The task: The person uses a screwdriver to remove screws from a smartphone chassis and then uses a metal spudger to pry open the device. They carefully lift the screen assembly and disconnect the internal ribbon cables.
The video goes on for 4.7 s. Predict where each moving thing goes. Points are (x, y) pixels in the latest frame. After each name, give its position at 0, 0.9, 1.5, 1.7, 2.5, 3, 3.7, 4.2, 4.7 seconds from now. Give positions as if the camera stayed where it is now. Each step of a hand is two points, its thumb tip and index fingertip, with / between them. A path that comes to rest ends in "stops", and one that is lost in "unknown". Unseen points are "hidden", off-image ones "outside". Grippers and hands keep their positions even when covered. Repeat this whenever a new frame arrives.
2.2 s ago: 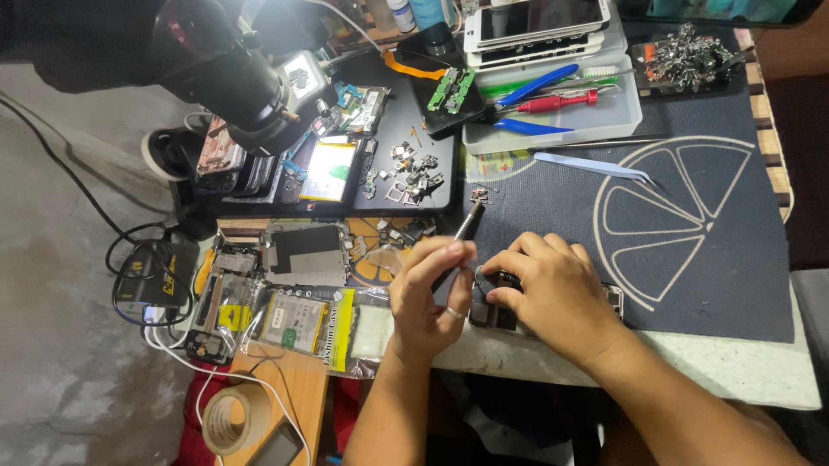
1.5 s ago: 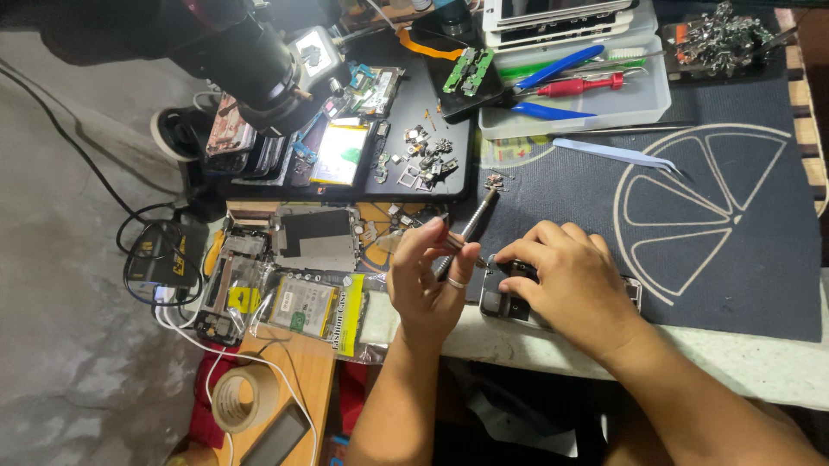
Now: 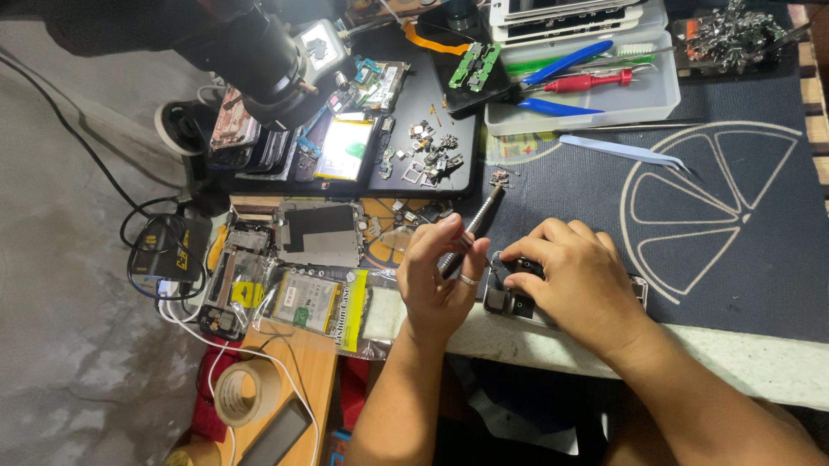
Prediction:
left hand: (483, 241)/(451, 220) (484, 240)/(451, 220) (486, 240)/(455, 220) (486, 241)/(455, 221) (488, 248)/(467, 218) (475, 246)/(437, 218) (472, 245)/(420, 212) (478, 248)/(428, 211) (474, 251)/(428, 223)

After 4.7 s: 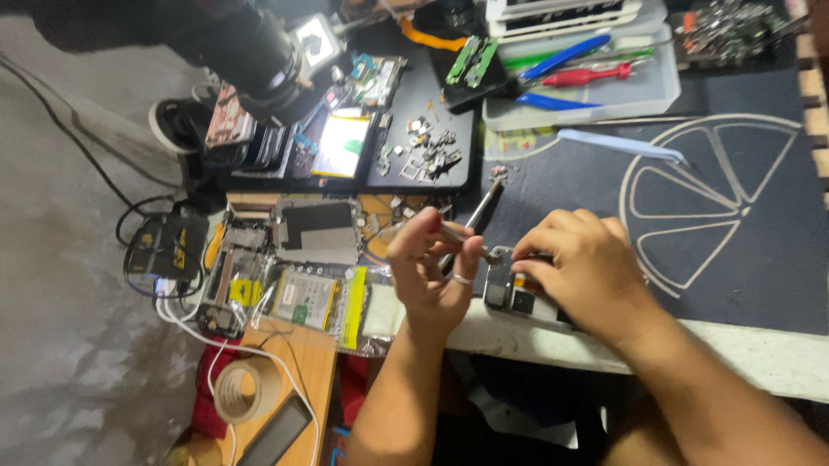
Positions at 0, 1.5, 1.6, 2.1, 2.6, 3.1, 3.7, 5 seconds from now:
silver screwdriver with red cap: (459, 239) (500, 238) (496, 233) (491, 240) (492, 233) stops
left hand: (475, 242)/(428, 213) (498, 241)/(489, 217) (506, 239)/(490, 213) (506, 239)/(482, 218) (499, 239)/(479, 216) (505, 239)/(482, 213) stops

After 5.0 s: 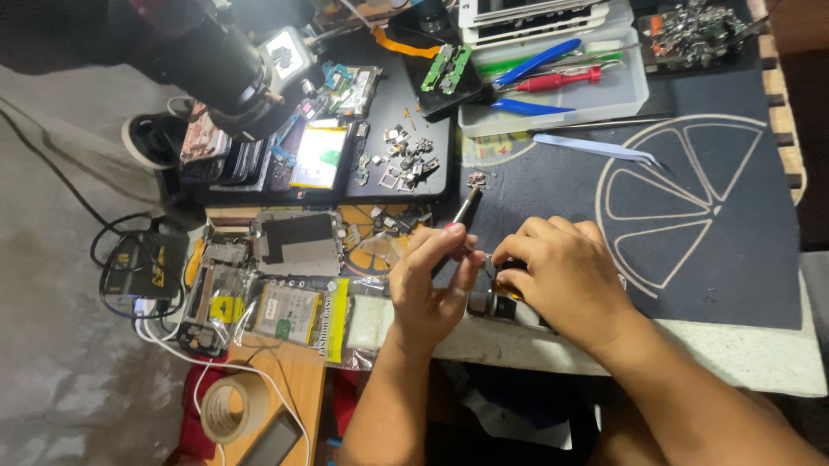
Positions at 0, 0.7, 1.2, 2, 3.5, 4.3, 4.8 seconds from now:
silver screwdriver with red cap: (469, 247) (440, 242) (448, 242) (444, 239) (473, 264) (463, 256) (479, 262)
left hand: (478, 253)/(455, 225) (458, 249)/(408, 221) (468, 247)/(424, 219) (466, 246)/(411, 214) (482, 270)/(461, 253) (476, 260)/(452, 237) (488, 265)/(470, 250)

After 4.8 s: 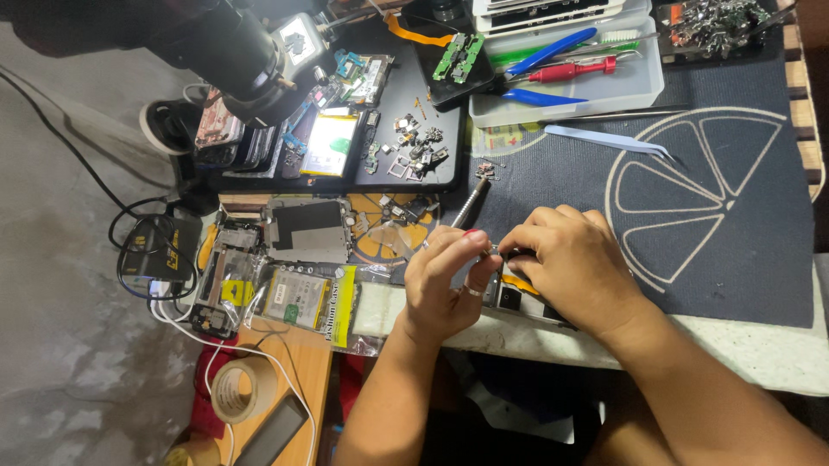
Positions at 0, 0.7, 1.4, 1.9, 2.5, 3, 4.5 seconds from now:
silver screwdriver with red cap: (484, 247) (483, 240) (488, 242) (481, 250) (476, 249) (472, 249) (459, 237)
left hand: (494, 251)/(476, 234) (492, 255)/(475, 234) (495, 257)/(480, 229) (502, 253)/(475, 231) (499, 257)/(466, 230) (494, 254)/(460, 231) (474, 245)/(431, 212)

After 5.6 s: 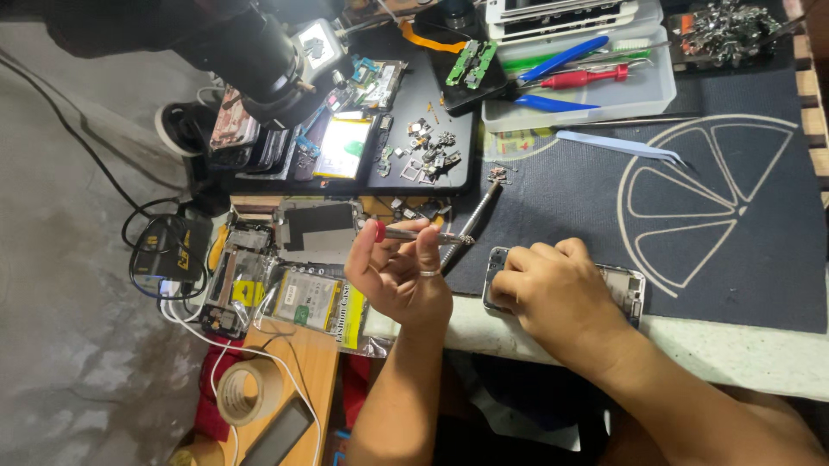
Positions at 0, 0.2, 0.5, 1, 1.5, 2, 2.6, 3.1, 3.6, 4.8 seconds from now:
silver screwdriver with red cap: (418, 236) (422, 235) (429, 233) (438, 232) (428, 238) (443, 279) (448, 268) (469, 248) stops
left hand: (430, 236)/(372, 226) (434, 237)/(377, 227) (430, 232)/(378, 209) (449, 235)/(399, 201) (438, 243)/(384, 218) (457, 280)/(422, 268) (461, 270)/(428, 258) (468, 259)/(458, 232) (478, 252)/(447, 223) (470, 259)/(453, 234)
right hand: (505, 297)/(504, 299) (499, 292)/(503, 289) (507, 253)/(509, 252) (497, 255)/(498, 253) (502, 254)/(502, 246) (501, 328)/(486, 252) (500, 327)/(488, 253) (502, 324)/(486, 257) (506, 326)/(489, 255) (502, 293)/(495, 267)

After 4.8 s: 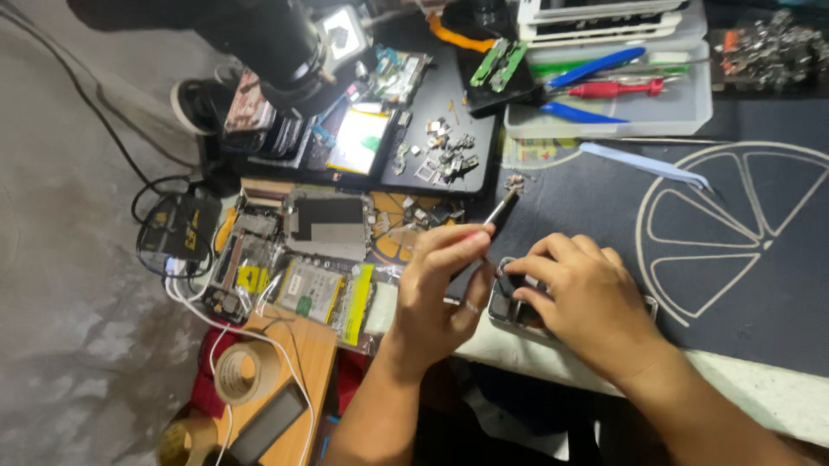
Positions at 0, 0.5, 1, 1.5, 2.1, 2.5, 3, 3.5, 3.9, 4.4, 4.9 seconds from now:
silver screwdriver with red cap: (488, 256) (496, 258) (500, 259) (475, 260) (458, 271) (447, 273) (447, 274) (436, 271) (435, 271) (441, 260) (435, 258)
left hand: (489, 263)/(476, 238) (496, 264)/(492, 234) (500, 263)/(497, 233) (483, 258)/(455, 232) (466, 270)/(433, 250) (458, 276)/(422, 259) (454, 280)/(418, 264) (446, 279)/(404, 261) (445, 277)/(402, 257) (452, 265)/(400, 240) (444, 264)/(391, 240)
right hand: (517, 298)/(511, 271) (513, 294)/(507, 268) (512, 296)/(506, 270) (512, 299)/(506, 271) (495, 283)/(500, 278) (509, 282)/(509, 283) (508, 282)/(510, 285) (508, 280)/(507, 276) (506, 269)/(504, 267) (496, 282)/(502, 272) (499, 284)/(500, 278)

